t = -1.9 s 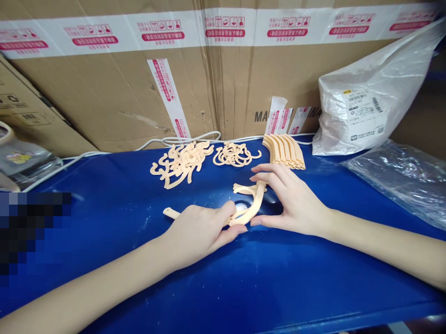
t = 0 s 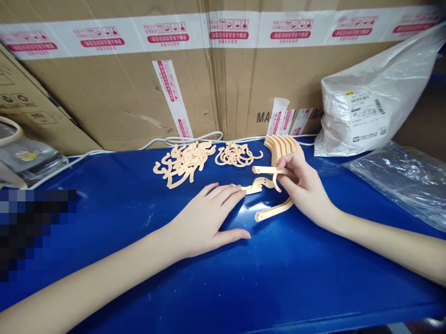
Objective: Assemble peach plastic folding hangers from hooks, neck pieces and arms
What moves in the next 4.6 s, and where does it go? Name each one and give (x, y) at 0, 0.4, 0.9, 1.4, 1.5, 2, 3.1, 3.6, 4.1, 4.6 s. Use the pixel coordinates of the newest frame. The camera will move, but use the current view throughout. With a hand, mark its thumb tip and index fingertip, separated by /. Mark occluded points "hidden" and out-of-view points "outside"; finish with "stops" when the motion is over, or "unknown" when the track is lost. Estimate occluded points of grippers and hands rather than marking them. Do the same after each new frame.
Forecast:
peach folding hanger with hook and two arms: (280, 186) (275, 185) (272, 186) (267, 186) (272, 184) (280, 184) (277, 186) (278, 185) (278, 185) (274, 186)
small curved peach hanger end piece: (254, 187) (227, 189) (228, 187) (225, 192) (225, 192) (222, 196) (234, 211) (233, 213) (232, 213) (238, 217)
small curved peach hanger end piece: (258, 183) (230, 184) (230, 185) (226, 187) (226, 187) (225, 186) (211, 192) stops
left hand: (252, 238)/(249, 195) (224, 203)/(216, 191) (223, 198)/(230, 184) (217, 196)/(223, 188) (217, 196)/(223, 188) (219, 192)/(225, 185) (236, 211)/(227, 218) (246, 222)/(226, 222) (248, 220)/(227, 220) (247, 226)/(229, 220)
right hand: (281, 179)/(279, 172) (276, 179)/(273, 173) (277, 179)/(269, 178) (254, 211)/(264, 204) (256, 212)/(268, 208) (257, 214)/(257, 208) (256, 219)/(248, 207) (257, 217)/(248, 206) (257, 218)/(250, 204) (255, 219)/(254, 211)

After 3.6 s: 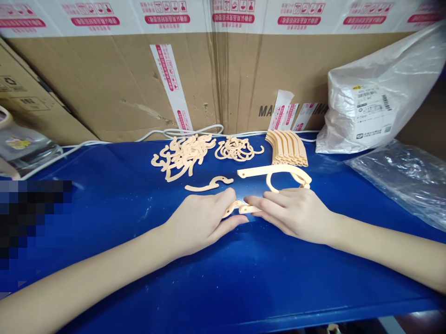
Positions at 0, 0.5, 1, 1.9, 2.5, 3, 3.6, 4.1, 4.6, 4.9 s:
peach folding hanger with hook and two arms: (280, 180) (280, 180) (276, 180) (277, 180) (275, 181) stops
small curved peach hanger end piece: (233, 207) (232, 207) (237, 211) (233, 210) (235, 212) stops
right hand: (257, 211)/(249, 200) (257, 212)/(250, 198) (255, 213)/(254, 206) (255, 213)/(254, 204) (254, 215)/(253, 208) (255, 217)/(253, 209) stops

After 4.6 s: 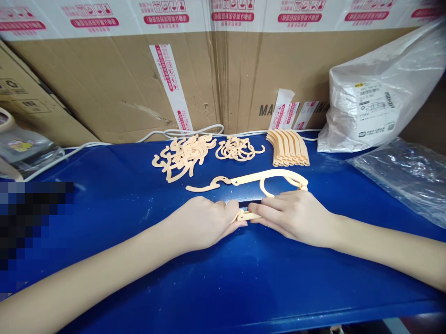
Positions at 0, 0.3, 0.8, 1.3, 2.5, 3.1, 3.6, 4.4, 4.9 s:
left hand: (246, 222)/(224, 219) (245, 220)/(224, 218) (246, 223)/(224, 218) (242, 228)/(220, 219) (246, 221)/(223, 217) (245, 229)/(223, 218) (247, 231)/(222, 219) (248, 226)/(222, 219) (247, 225)/(222, 218)

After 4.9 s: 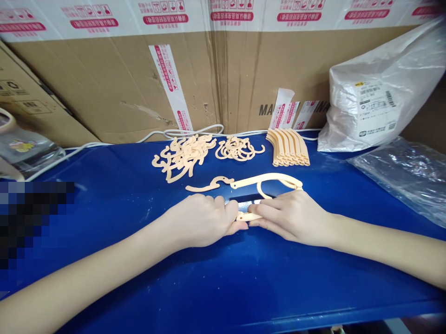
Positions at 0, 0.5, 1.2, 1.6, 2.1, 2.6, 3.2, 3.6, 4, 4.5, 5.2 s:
peach folding hanger with hook and two arms: (272, 186) (271, 187) (270, 186) (271, 185) (271, 185) (271, 187) (270, 183) (260, 188) (266, 193) (272, 181) (269, 184)
small curved peach hanger end piece: hidden hidden hidden hidden hidden hidden hidden hidden (178, 207) (230, 171) (243, 182)
left hand: (247, 225)/(221, 218) (246, 225)/(221, 217) (239, 218)/(226, 216) (240, 219)/(225, 216) (239, 219)/(223, 219) (238, 221)/(223, 222) (243, 218)/(234, 219) (239, 215)/(229, 217) (233, 233)/(228, 232) (226, 206)/(241, 207) (238, 216)/(239, 205)
right hand: (255, 222)/(254, 215) (256, 220)/(251, 217) (254, 219)/(255, 217) (255, 218)/(258, 216) (254, 219)/(260, 218) (255, 220)/(261, 221) (254, 222)/(254, 213) (265, 191)/(264, 189) (264, 180)/(257, 184) (275, 167)/(260, 162) (269, 171)/(258, 168)

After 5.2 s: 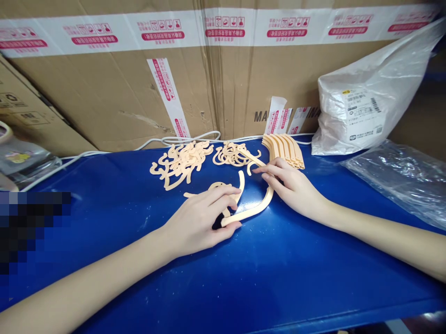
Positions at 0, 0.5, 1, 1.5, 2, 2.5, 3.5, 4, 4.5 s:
peach folding hanger with hook and two arms: (266, 189) (264, 189) (263, 190) (253, 191) (249, 194) (244, 209) (226, 226) (226, 219) (221, 202)
small curved peach hanger end piece: (240, 187) (247, 199) (251, 206) (238, 200) (237, 195) (232, 191) (241, 199) (240, 196) (232, 182)
left hand: (236, 222)/(237, 211) (233, 220)/(244, 210) (230, 218)/(245, 214) (229, 205)/(237, 197) (228, 198)/(227, 197) (223, 194)/(225, 193) (236, 207)/(241, 204) (229, 202)/(240, 198) (209, 184)/(221, 175)
right hand: (265, 176)/(254, 173) (264, 177)/(264, 178) (263, 179)/(265, 180) (262, 187)/(261, 185) (259, 191)/(263, 191) (258, 230)/(244, 211) (254, 245)/(247, 236) (254, 237)/(242, 228) (254, 218)/(246, 214)

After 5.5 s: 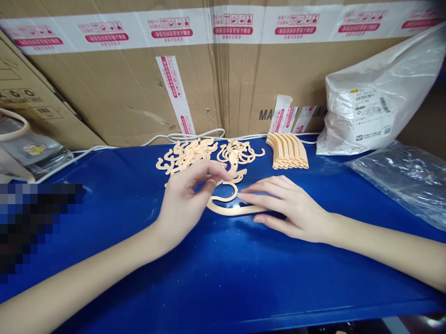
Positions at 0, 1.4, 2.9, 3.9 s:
peach folding hanger with hook and two arms: (224, 199) (220, 189) (227, 190) (228, 196)
small curved peach hanger end piece: (213, 178) (264, 175) (263, 195) hidden
left hand: (216, 178)/(229, 183) (226, 205)/(229, 205) (239, 206)/(234, 211) (240, 210)/(243, 207)
right hand: (257, 220)/(239, 201) (269, 172)/(257, 188) (254, 201)/(261, 204) (257, 207)/(268, 203)

